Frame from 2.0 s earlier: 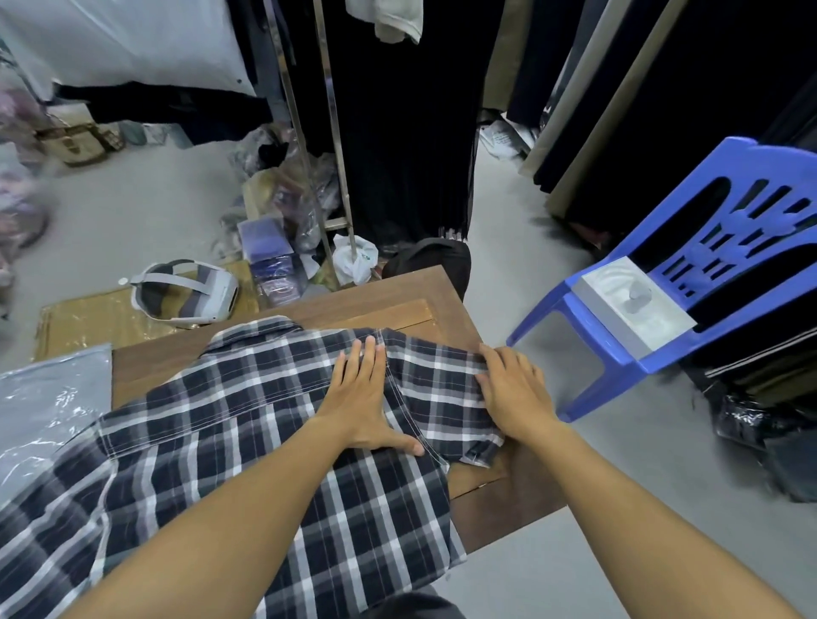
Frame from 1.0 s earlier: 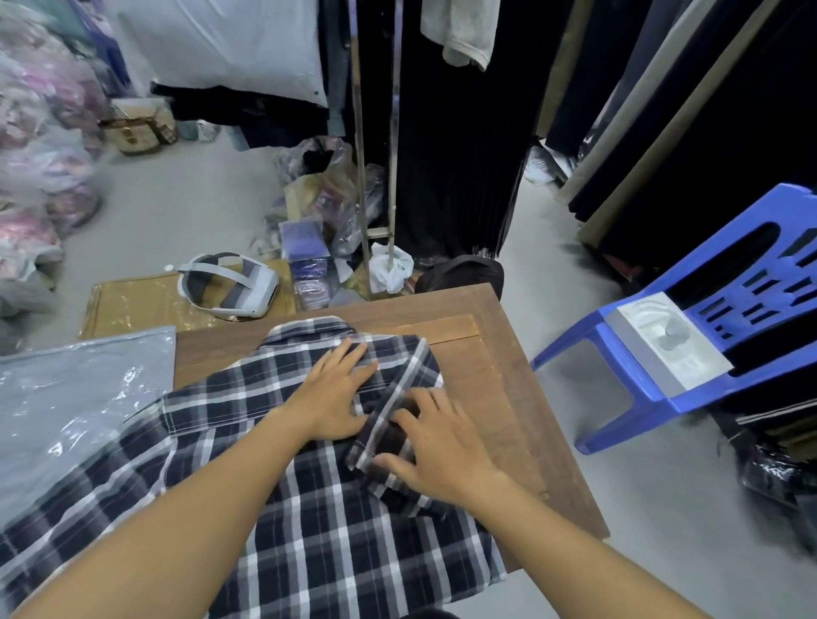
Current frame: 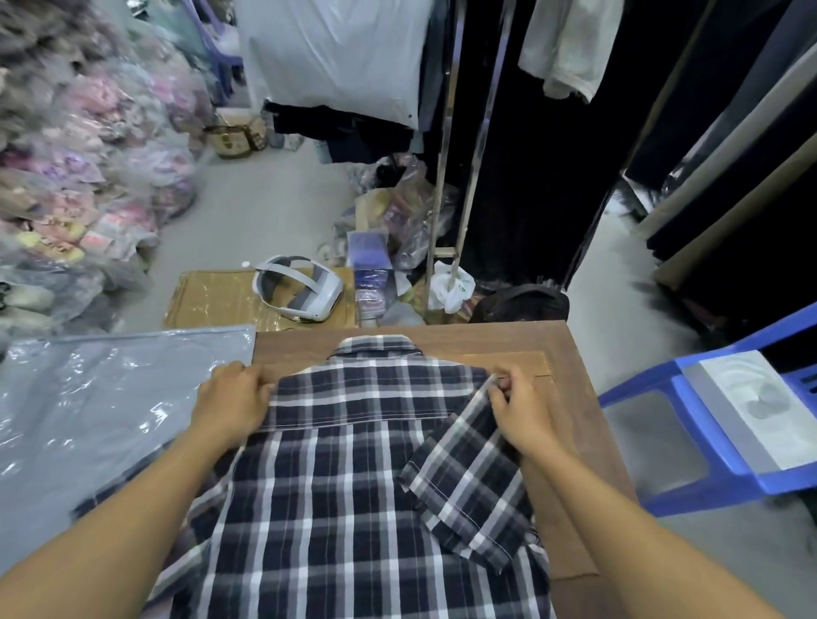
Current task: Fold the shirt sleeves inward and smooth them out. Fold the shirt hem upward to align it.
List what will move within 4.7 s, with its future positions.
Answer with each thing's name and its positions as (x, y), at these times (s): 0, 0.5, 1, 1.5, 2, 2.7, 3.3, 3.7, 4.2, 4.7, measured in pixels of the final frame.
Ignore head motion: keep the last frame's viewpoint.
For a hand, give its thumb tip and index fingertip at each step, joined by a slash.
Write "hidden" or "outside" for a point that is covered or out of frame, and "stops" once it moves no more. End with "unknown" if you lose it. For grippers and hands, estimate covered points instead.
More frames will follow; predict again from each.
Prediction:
dark plaid shirt: (364, 504) (365, 488) (351, 507) (337, 516) (337, 519) (369, 506) (367, 500) (367, 493) (374, 488) (379, 383)
left hand: (267, 381)/(262, 384) (269, 361)/(267, 361) (181, 430)/(151, 432) (130, 433)/(116, 442) (258, 410)/(246, 396) (259, 427)/(270, 397) (268, 520)/(267, 382) (269, 385)/(261, 360) (259, 387)/(252, 388) (245, 234)/(236, 235)
right hand: (491, 385)/(493, 375) (493, 367)/(492, 363) (236, 500)/(257, 394) (214, 543)/(247, 399) (284, 426)/(299, 382) (258, 527)/(286, 437) (255, 552)/(294, 439) (407, 382)/(408, 370) (491, 383)/(492, 387) (504, 226)/(501, 223)

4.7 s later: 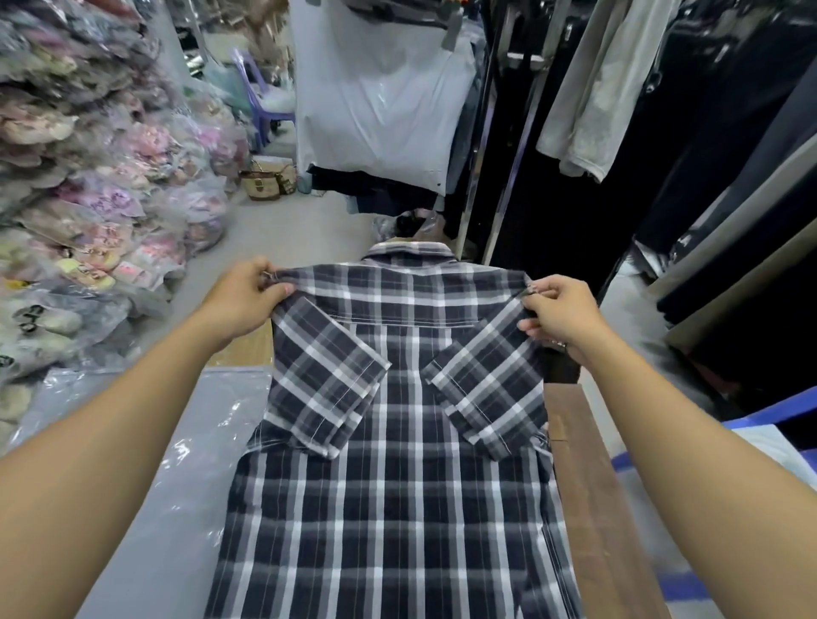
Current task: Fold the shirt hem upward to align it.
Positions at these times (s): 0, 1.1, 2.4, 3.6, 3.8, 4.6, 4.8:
dark plaid shirt: (402, 440) (396, 540) (395, 550) (396, 530) (394, 526) stops
left hand: (288, 289)/(281, 290) (269, 488)/(260, 475) (264, 564)/(276, 545) (292, 480)/(289, 472) (288, 450)/(245, 449) (393, 436)/(385, 394) (385, 436)/(376, 395)
right hand: (527, 296)/(524, 294) (522, 461)/(534, 451) (516, 532)/(512, 521) (501, 466)/(517, 452) (498, 435)/(520, 419) (422, 431)/(431, 391) (426, 429)/(430, 393)

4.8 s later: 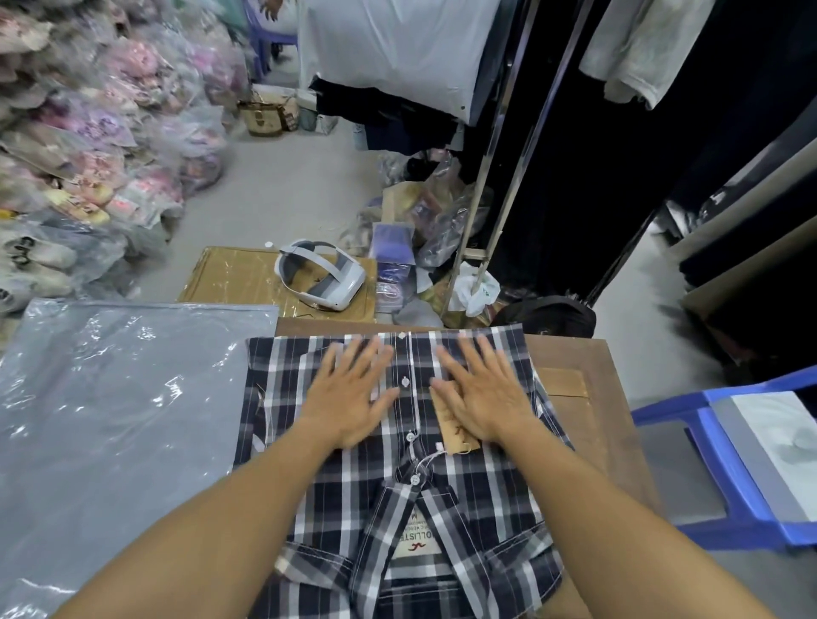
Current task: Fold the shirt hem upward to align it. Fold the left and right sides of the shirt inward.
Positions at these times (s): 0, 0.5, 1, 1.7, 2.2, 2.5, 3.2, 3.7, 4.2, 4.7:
dark plaid shirt: (402, 470) (408, 470) (426, 473) (341, 463) (343, 461) (351, 467) (346, 484) (339, 480) (387, 474) (470, 459)
left hand: (394, 385)/(385, 341) (420, 477)/(406, 366) (432, 501)/(430, 375) (286, 348)/(314, 369) (271, 368)/(278, 391) (345, 369)/(349, 336) (351, 385)/(345, 339) (331, 336)/(336, 327) (325, 341)/(323, 349) (367, 452)/(352, 446)
right hand: (439, 379)/(444, 342) (520, 401)/(537, 383) (519, 416)/(529, 396) (267, 382)/(286, 377) (346, 393)/(368, 357) (369, 358)/(389, 328) (327, 499)/(366, 431) (390, 479)/(417, 446) (447, 485)/(452, 461) (525, 401)/(510, 373)

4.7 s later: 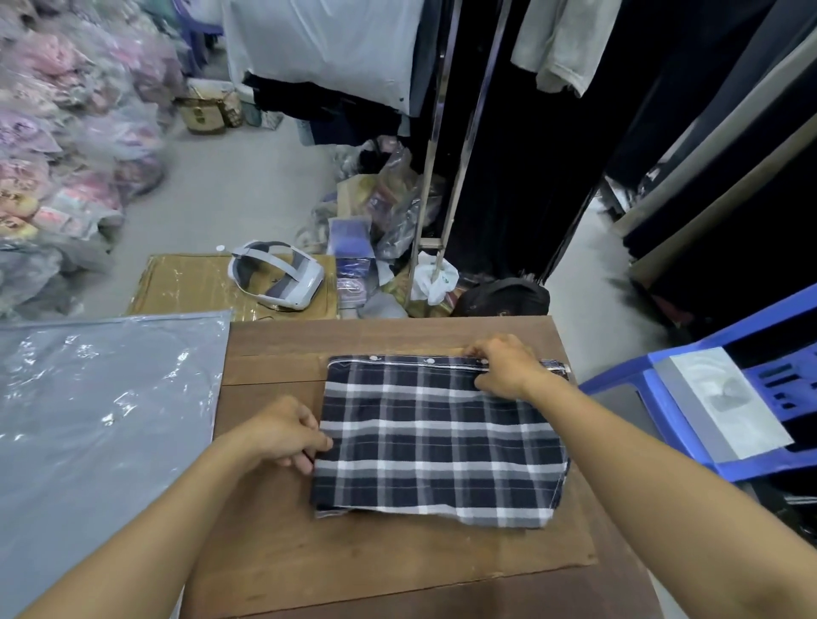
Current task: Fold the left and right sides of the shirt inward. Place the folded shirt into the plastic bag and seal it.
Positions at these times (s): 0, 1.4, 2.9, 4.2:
dark plaid shirt: (437, 440) (472, 408) (472, 408) (434, 434)
translucent plastic zip bag: (83, 440) (37, 505) (63, 462) (79, 471)
left hand: (330, 445)/(315, 441) (210, 417)/(188, 404) (169, 354)/(174, 354) (255, 393)/(248, 394)
right hand: (478, 380)/(464, 355) (212, 356)/(217, 347) (213, 506)/(258, 394) (300, 439)/(290, 426)

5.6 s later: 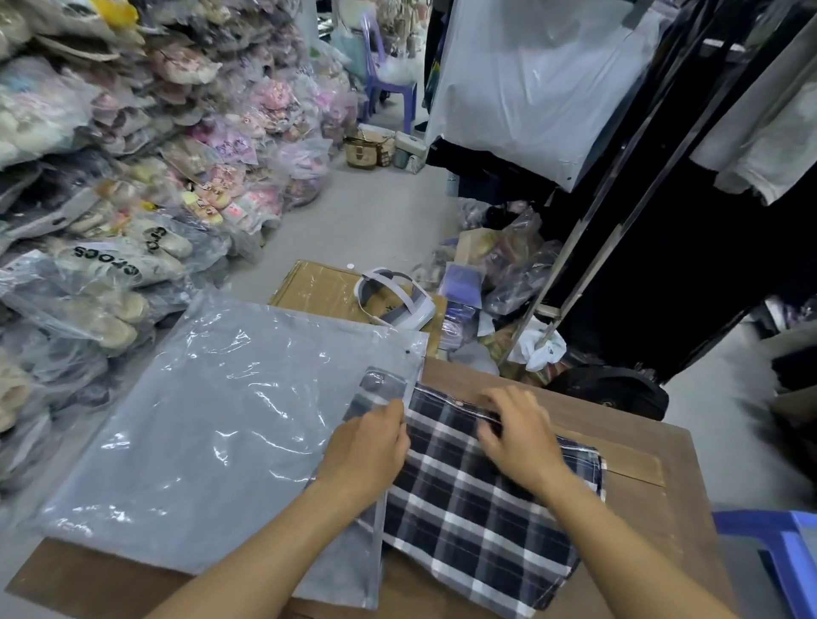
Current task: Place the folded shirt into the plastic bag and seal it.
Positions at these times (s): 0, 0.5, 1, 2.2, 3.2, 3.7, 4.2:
dark plaid shirt: (466, 491) (416, 473) (402, 466) (390, 468) stops
translucent plastic zip bag: (249, 440) (283, 437) (277, 436) (297, 447) (329, 451) (354, 447) (357, 452)
left hand: (404, 420)/(399, 421) (431, 435)/(426, 436) (432, 430)/(428, 436) (464, 399)/(457, 411) (485, 334)/(480, 346) (490, 329)/(497, 340) (466, 365)/(466, 334)
right hand: (480, 421)/(477, 396) (442, 411)/(448, 402) (528, 450)/(532, 433) (471, 363)/(467, 375) (465, 430)/(473, 445) (468, 614)/(487, 614) (482, 471)/(499, 490)

